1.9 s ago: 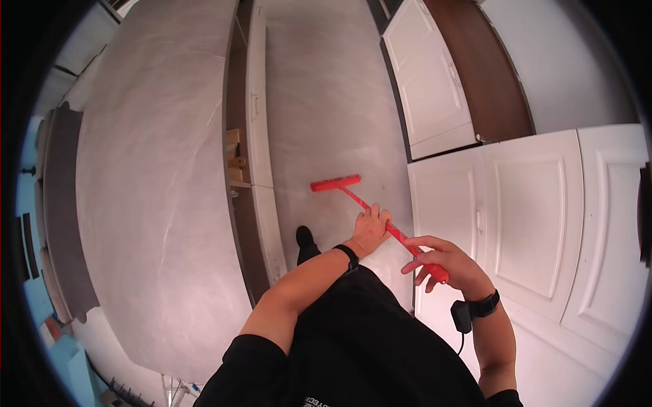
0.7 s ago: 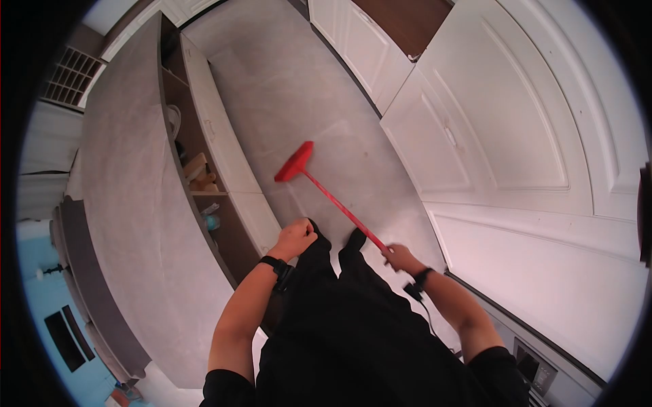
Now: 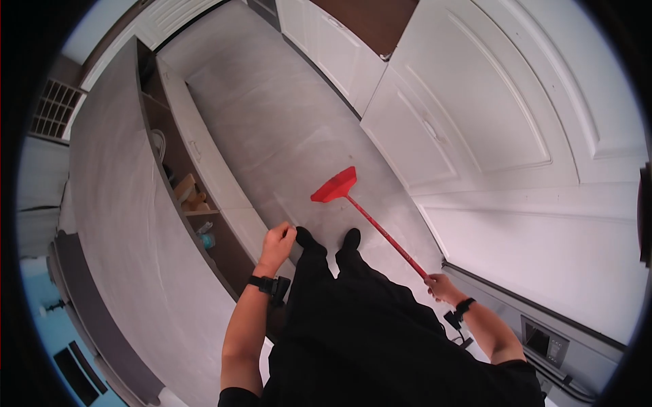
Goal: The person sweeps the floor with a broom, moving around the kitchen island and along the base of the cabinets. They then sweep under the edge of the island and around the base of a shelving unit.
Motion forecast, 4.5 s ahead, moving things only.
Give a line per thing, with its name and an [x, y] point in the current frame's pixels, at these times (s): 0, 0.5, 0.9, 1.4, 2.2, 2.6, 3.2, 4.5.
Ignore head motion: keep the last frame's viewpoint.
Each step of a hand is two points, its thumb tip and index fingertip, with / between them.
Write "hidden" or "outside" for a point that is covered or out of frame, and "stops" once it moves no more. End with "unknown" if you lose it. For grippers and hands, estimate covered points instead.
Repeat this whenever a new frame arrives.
red broom: [377, 226] [343, 175] [386, 219] [347, 160] [370, 154] [338, 86] [359, 148] [287, 138]
left hand: [293, 227]/[290, 234] [316, 208]/[315, 211] [305, 223]/[306, 226] [306, 207]/[305, 207] [269, 193]/[270, 194] [277, 161]/[278, 163] [284, 150]/[284, 152] [217, 146]/[218, 146]
right hand: [425, 280]/[424, 282] [385, 222]/[388, 227] [430, 281]/[430, 281] [381, 206]/[384, 216] [412, 201]/[414, 212] [373, 114]/[380, 127] [419, 188]/[423, 194] [341, 163]/[353, 172]

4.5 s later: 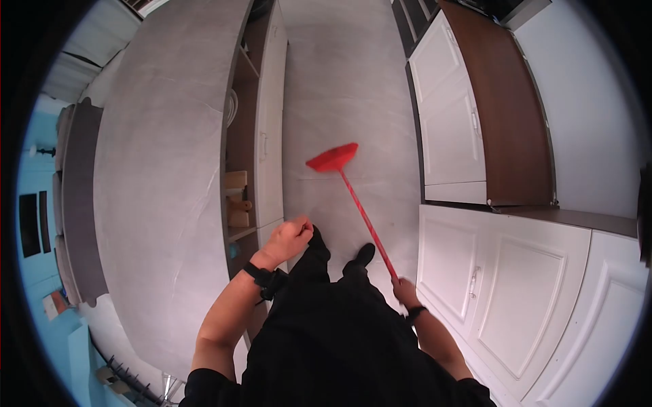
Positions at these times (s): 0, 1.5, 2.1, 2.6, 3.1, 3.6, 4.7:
red broom: [363, 213] [348, 228] [327, 186] [344, 211] [341, 157] [367, 115] [391, 145]
left hand: [308, 231]/[308, 229] [271, 232]/[271, 229] [268, 233]/[268, 230] [285, 218]/[286, 217] [286, 203]/[283, 202] [313, 176]/[311, 177] [343, 145]/[341, 146]
right hand: [393, 276]/[396, 284] [394, 304]/[400, 308] [355, 240]/[360, 246] [383, 277]/[389, 285] [373, 212]/[377, 220] [406, 171]/[409, 181] [435, 227]/[435, 236]

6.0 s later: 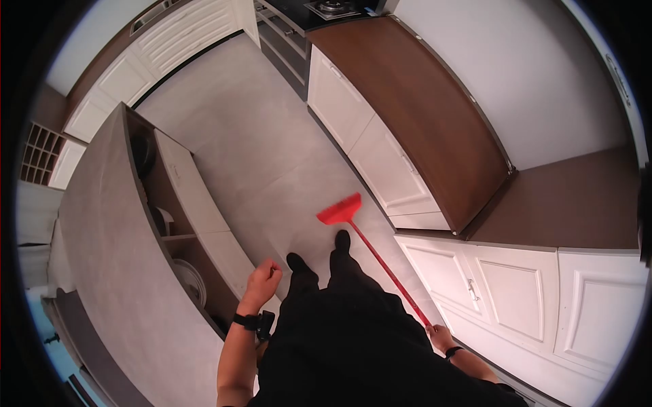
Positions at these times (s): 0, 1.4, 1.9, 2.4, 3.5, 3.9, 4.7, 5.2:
red broom: [382, 263] [381, 215] [374, 214] [367, 194] [342, 143] [364, 185] [344, 145] [344, 163]
left hand: [278, 271]/[276, 269] [311, 254]/[310, 255] [294, 258]/[294, 257] [289, 266]/[288, 266] [279, 280]/[279, 281] [281, 271]/[281, 272] stops
right hand: [428, 326]/[431, 333] [437, 285]/[439, 293] [420, 273]/[423, 282] [419, 259]/[420, 271] [383, 190]/[386, 204] [414, 244]/[417, 255] [385, 188]/[388, 200] [397, 207]/[402, 219]

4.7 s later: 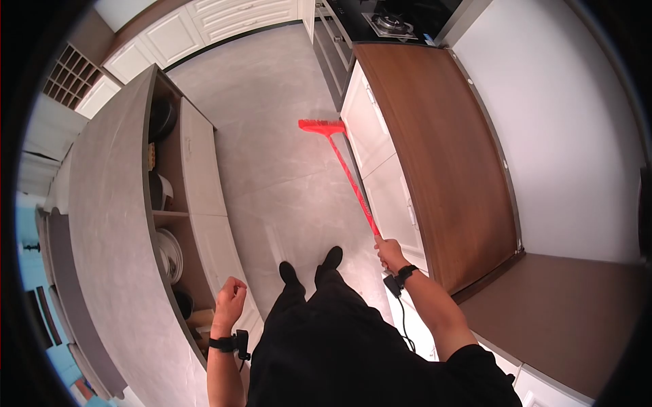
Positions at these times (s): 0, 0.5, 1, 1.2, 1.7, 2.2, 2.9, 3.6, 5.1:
red broom: [350, 178] [343, 197] [349, 166] [348, 188] [357, 233] [346, 176] [360, 217] [343, 274] [342, 200]
left hand: [241, 287]/[241, 287] [244, 286]/[244, 286] [238, 291]/[237, 291] [238, 289]/[238, 289] [247, 275]/[247, 276] [238, 287]/[239, 287] [246, 283]/[245, 283] [243, 277]/[243, 275] [210, 254]/[208, 252]
right hand: [376, 236]/[376, 249] [381, 260]/[383, 273] [370, 215]/[369, 228] [374, 243]/[369, 256] [387, 300]/[384, 314] [372, 230]/[371, 244] [385, 275]/[382, 288] [371, 347]/[372, 359] [389, 274]/[394, 289]

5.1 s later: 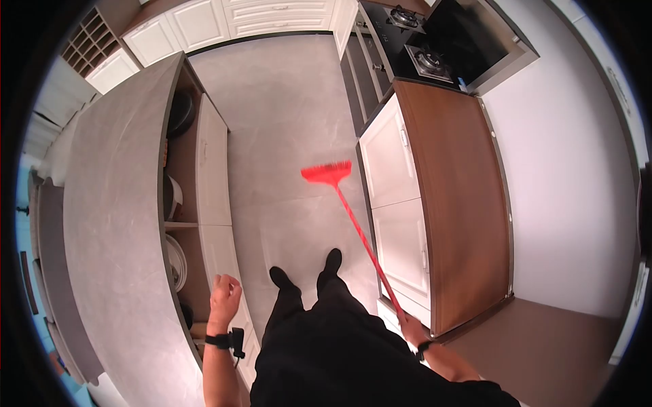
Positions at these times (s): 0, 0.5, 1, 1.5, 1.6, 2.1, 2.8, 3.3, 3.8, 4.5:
red broom: [364, 238] [341, 268] [303, 197] [321, 279] [315, 265] [288, 210] [312, 282] [257, 216] [288, 247] [250, 149]
left hand: [236, 286]/[235, 285] [170, 252]/[168, 252] [171, 250]/[167, 249] [172, 250]/[166, 250] [172, 251]/[167, 251] [172, 253]/[166, 252] [171, 253]/[165, 253] [171, 252]/[165, 253] [172, 252]/[165, 248] [174, 250]/[165, 240]
right hand: [400, 313]/[401, 325] [366, 329]/[372, 341] [332, 245]/[335, 262] [357, 333]/[367, 345] [353, 320]/[362, 335] [329, 264]/[338, 283] [357, 337]/[366, 344] [303, 261]/[318, 275] [340, 297]/[351, 307] [274, 184]/[280, 200]

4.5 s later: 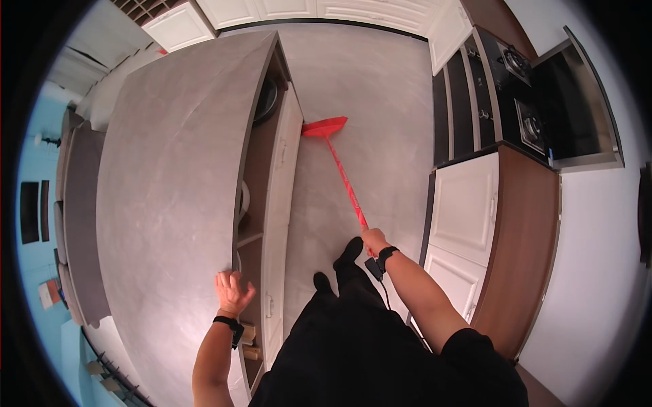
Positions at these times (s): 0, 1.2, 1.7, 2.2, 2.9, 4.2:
red broom: [344, 177] [372, 169] [334, 159] [349, 151] [349, 228] [371, 234]
left hand: [247, 284]/[239, 275] [247, 284]/[240, 275] [244, 273]/[236, 264] [241, 152]/[236, 144] [256, 136]/[262, 124] [258, 133]/[261, 124]
right hand: [362, 224]/[365, 243] [383, 228]/[384, 240] [357, 210]/[362, 221] [373, 212]/[379, 227] [378, 314]/[380, 325] [386, 307]/[387, 324]

